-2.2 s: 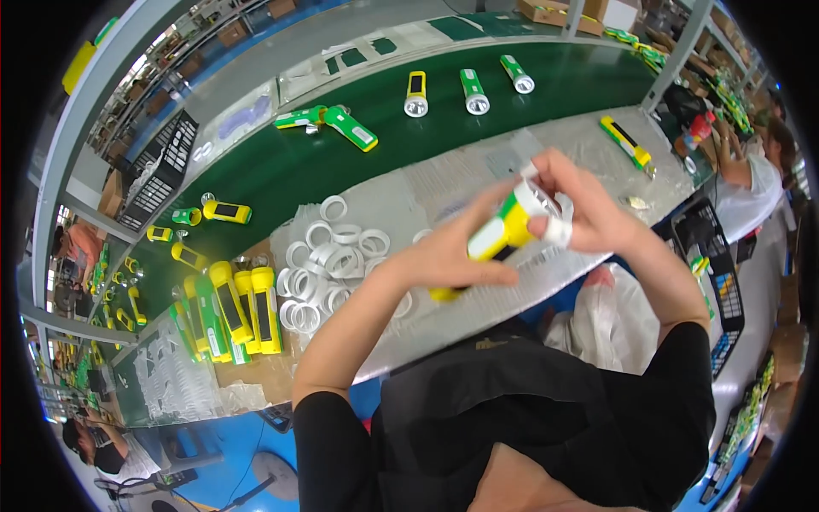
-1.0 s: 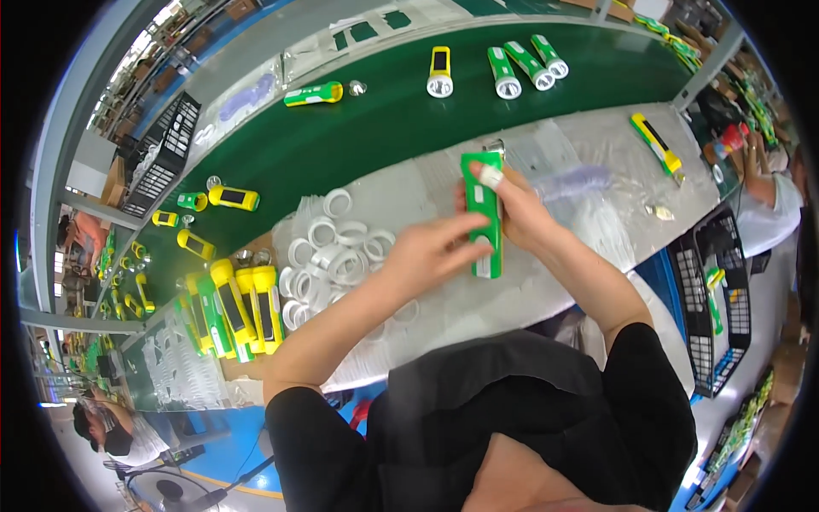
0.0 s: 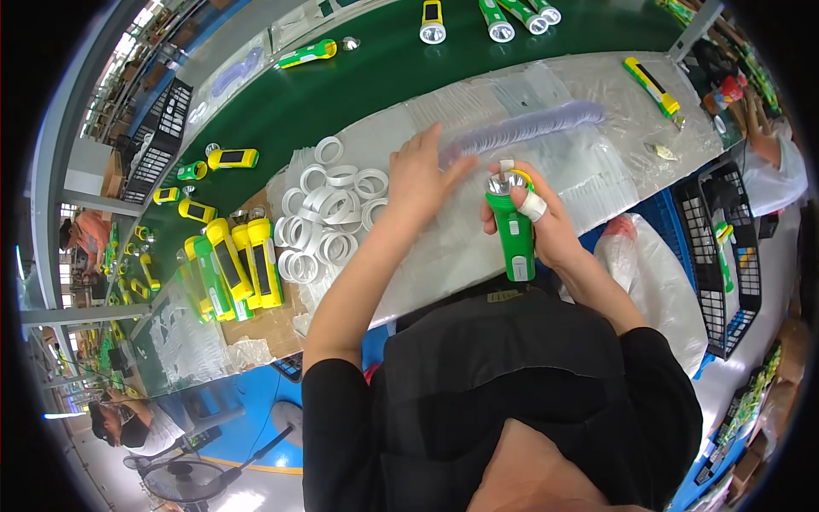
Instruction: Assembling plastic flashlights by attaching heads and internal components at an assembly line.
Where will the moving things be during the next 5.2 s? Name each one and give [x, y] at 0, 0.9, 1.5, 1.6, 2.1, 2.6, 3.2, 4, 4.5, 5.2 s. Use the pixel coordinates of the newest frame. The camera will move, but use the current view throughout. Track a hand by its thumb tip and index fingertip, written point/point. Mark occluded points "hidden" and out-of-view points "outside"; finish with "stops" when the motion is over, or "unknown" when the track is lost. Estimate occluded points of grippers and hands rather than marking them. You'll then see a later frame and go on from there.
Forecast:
green and yellow flashlight: [513, 228] [495, 256] [480, 182] [480, 185] [489, 200] [506, 198] [502, 198] [443, 79] [418, 11] [427, 7]
green and yellow flashlight: [307, 54] [307, 54] [307, 54] [307, 54] [307, 54] [307, 54] [307, 54] [307, 54] [330, 37] [455, 191]
white plastic ring: hidden hidden [427, 141] [452, 143] [472, 157] [518, 152] [510, 145] hidden hidden hidden
left hand: [468, 159]/[445, 128] [479, 216]/[496, 188] [434, 164]/[418, 125] [455, 178]/[451, 146] [475, 194]/[477, 158] [525, 189]/[518, 157] [523, 183]/[520, 151] [466, 109]/[446, 68] [348, 51]/[351, 26] [406, 98]/[449, 107]
right hand: [514, 184]/[490, 168] [480, 212]/[456, 201] [471, 164]/[454, 138] [464, 171]/[448, 140] [501, 178]/[488, 113] [542, 168]/[531, 147] [526, 164]/[547, 128] [452, 65]/[452, 54] [433, 31]/[437, 18] [463, 190]/[432, 167]

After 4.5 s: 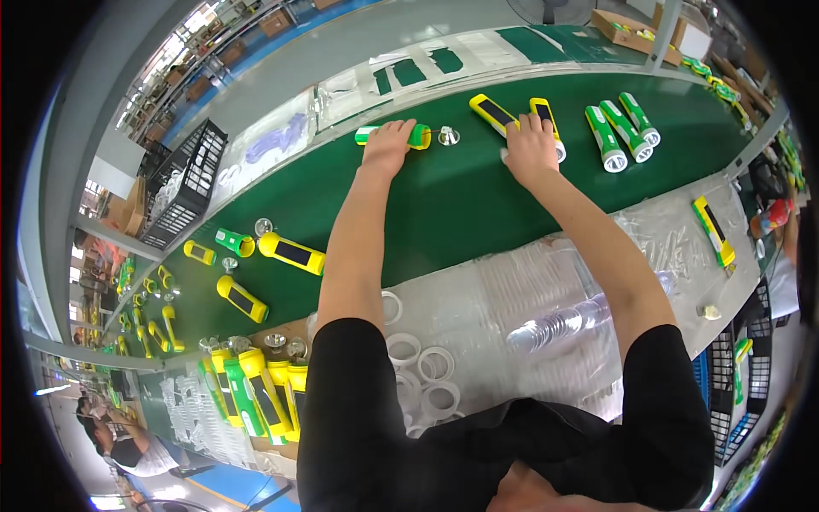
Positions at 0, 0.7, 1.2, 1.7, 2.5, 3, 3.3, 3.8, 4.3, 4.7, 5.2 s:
green and yellow flashlight: [496, 118] [556, 179] stops
green and yellow flashlight: [393, 136] [546, 489] [535, 504] [571, 474] [501, 459] [498, 419] [503, 426] [514, 444] [522, 423] [516, 416] [515, 408]
white plastic ring: hidden hidden hidden hidden hidden [422, 326] [479, 387] [525, 395] [549, 385] [544, 387] [539, 386]
left hand: [408, 148]/[415, 117] [508, 334]/[539, 312] [539, 452]/[556, 429] [521, 353]/[516, 315] [479, 397]/[493, 361] [433, 350]/[416, 305] [487, 410]/[481, 395] [516, 425]/[525, 407] [550, 410]/[547, 398] [545, 407]/[543, 391] [539, 406]/[541, 397]
right hand: [510, 146]/[517, 131] [544, 447]/[513, 391] [526, 443]/[512, 414] [580, 416]/[557, 384] [495, 409]/[478, 374] [476, 387]/[470, 353] [484, 397]/[473, 356] [535, 413]/[542, 384] [565, 399]/[567, 374] [543, 409]/[568, 370] [532, 421]/[554, 359]

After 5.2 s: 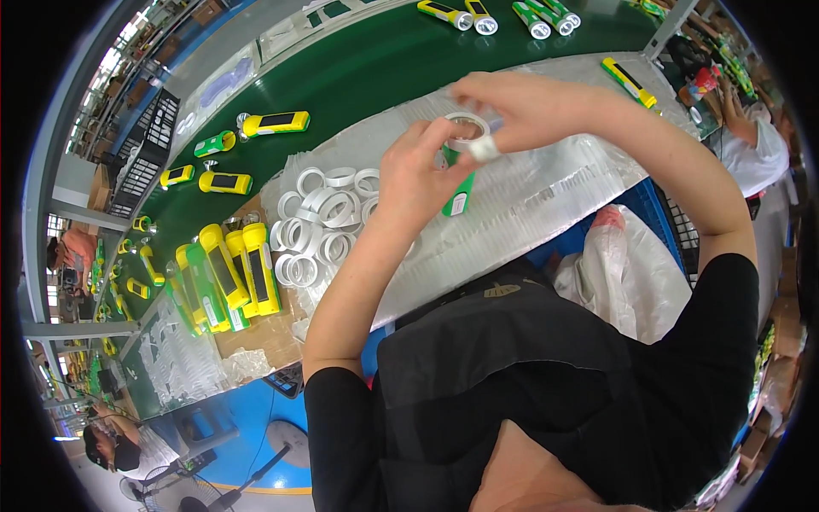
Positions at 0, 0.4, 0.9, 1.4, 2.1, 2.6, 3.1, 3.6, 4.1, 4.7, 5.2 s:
green and yellow flashlight: [458, 179] [456, 174] [427, 107] [399, 90] [461, 8] stops
green and yellow flashlight: [274, 123] [274, 123] [274, 123] [274, 123] [364, 96] [469, 230] [485, 228] [501, 212] [466, 254] [458, 182] [461, 176]
white plastic ring: [466, 131] [466, 134] [443, 76] [398, 54] hidden hidden hidden hidden hidden hidden hidden
left hand: [477, 160]/[469, 134] [472, 168]/[459, 124] [446, 130]/[423, 96] [401, 107]/[386, 83] [384, 113]/[382, 106] [399, 131]/[445, 132] [470, 182]/[456, 147] [455, 181]/[452, 142] [447, 217]/[459, 187] [403, 237]/[419, 202] [421, 182]/[399, 156]
right hand: [471, 161]/[472, 113] [473, 164]/[463, 122] [433, 95]/[438, 72] [389, 62]/[388, 50] [379, 74]/[390, 96] [454, 205]/[434, 206] [468, 182]/[448, 174] [493, 182]/[465, 172] [449, 213]/[429, 211] [450, 165]/[432, 144] [433, 171]/[423, 142]

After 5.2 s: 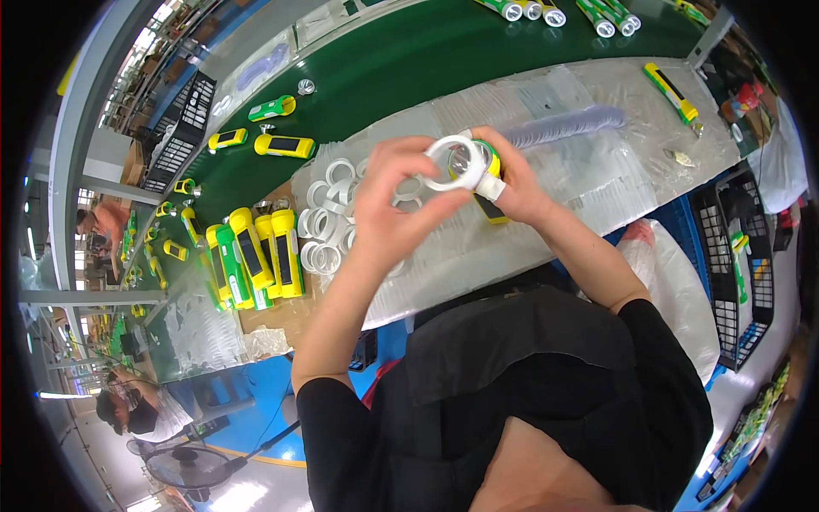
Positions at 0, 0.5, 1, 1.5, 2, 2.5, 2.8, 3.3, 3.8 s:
green and yellow flashlight: [489, 183] [499, 191] [508, 200] [511, 207] [508, 203] [527, 177] [454, 81] [464, 7] [477, 8]
green and yellow flashlight: [273, 109] [273, 109] [273, 109] [273, 109] [273, 109] [273, 109] [273, 109] [282, 96] [426, 64]
white plastic ring: [453, 163] [478, 157] [520, 153] [524, 144] [524, 140] [570, 149] hidden hidden hidden
left hand: [450, 185]/[428, 157] [484, 196]/[479, 164] [532, 193]/[517, 158] [537, 182]/[523, 153] [536, 182]/[523, 153] [545, 225]/[536, 150] [471, 111]/[451, 78] [307, 111]/[310, 81] [438, 75]/[413, 56]
right hand: [463, 173]/[456, 141] [493, 171]/[478, 123] [541, 179]/[525, 147] [529, 159]/[548, 127] [520, 158]/[544, 126] [562, 175]/[536, 119] [471, 58]/[467, 52] [474, 17]/[483, 4] [423, 96]/[426, 56]

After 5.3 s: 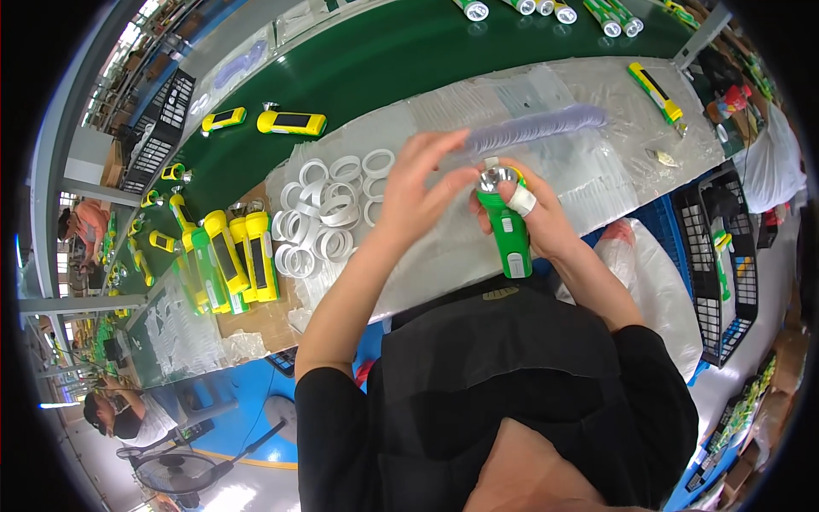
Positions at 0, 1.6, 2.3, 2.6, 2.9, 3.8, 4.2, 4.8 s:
green and yellow flashlight: [507, 224] [473, 182] [492, 188] [490, 188] [494, 187] [496, 181] [494, 181] [500, 169]
white plastic ring: hidden [444, 149] [507, 148] [508, 140] [508, 144] [505, 135] [504, 134] [516, 138]
left hand: [468, 171]/[464, 134] [455, 188]/[450, 153] [511, 184]/[503, 151] [518, 178]/[506, 145] [519, 181]/[508, 149] [512, 172]/[502, 138] [511, 172]/[500, 139] [513, 182]/[502, 109]
right hand: [507, 176]/[480, 165] [450, 163]/[447, 113] [534, 156]/[514, 135] [519, 152]/[526, 127] [506, 159]/[521, 124] [503, 149]/[518, 116] [497, 156]/[521, 123] [512, 152]/[515, 119]

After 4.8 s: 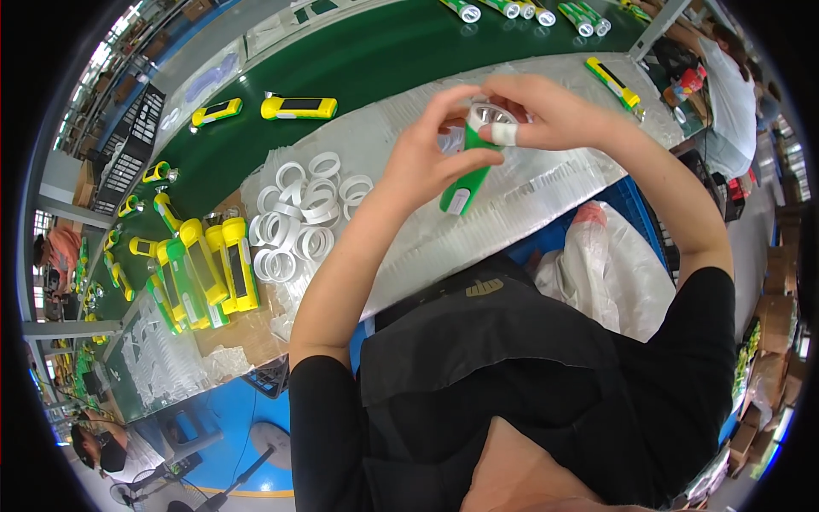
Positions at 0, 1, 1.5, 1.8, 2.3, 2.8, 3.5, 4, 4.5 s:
green and yellow flashlight: [471, 164] [447, 17] stops
green and yellow flashlight: [298, 108] [298, 108] [326, 97] [407, 179] [463, 214] [483, 205] [447, 227] [440, 159] [443, 161]
left hand: [492, 161]/[478, 97] [291, 96]/[280, 87] [270, 73]/[277, 76] [360, 128]/[379, 122] [432, 157]/[428, 136] [435, 161]/[428, 128] [414, 187]/[431, 161] [333, 166]/[321, 142] [429, 154]/[422, 129]
right hand: [490, 133]/[489, 106] [352, 61]/[352, 34] [298, 119]/[298, 82] [377, 162]/[367, 142] [451, 171]/[433, 164] [476, 162]/[450, 160] [421, 188]/[405, 180] [425, 139]/[413, 122] [422, 147]/[409, 120]

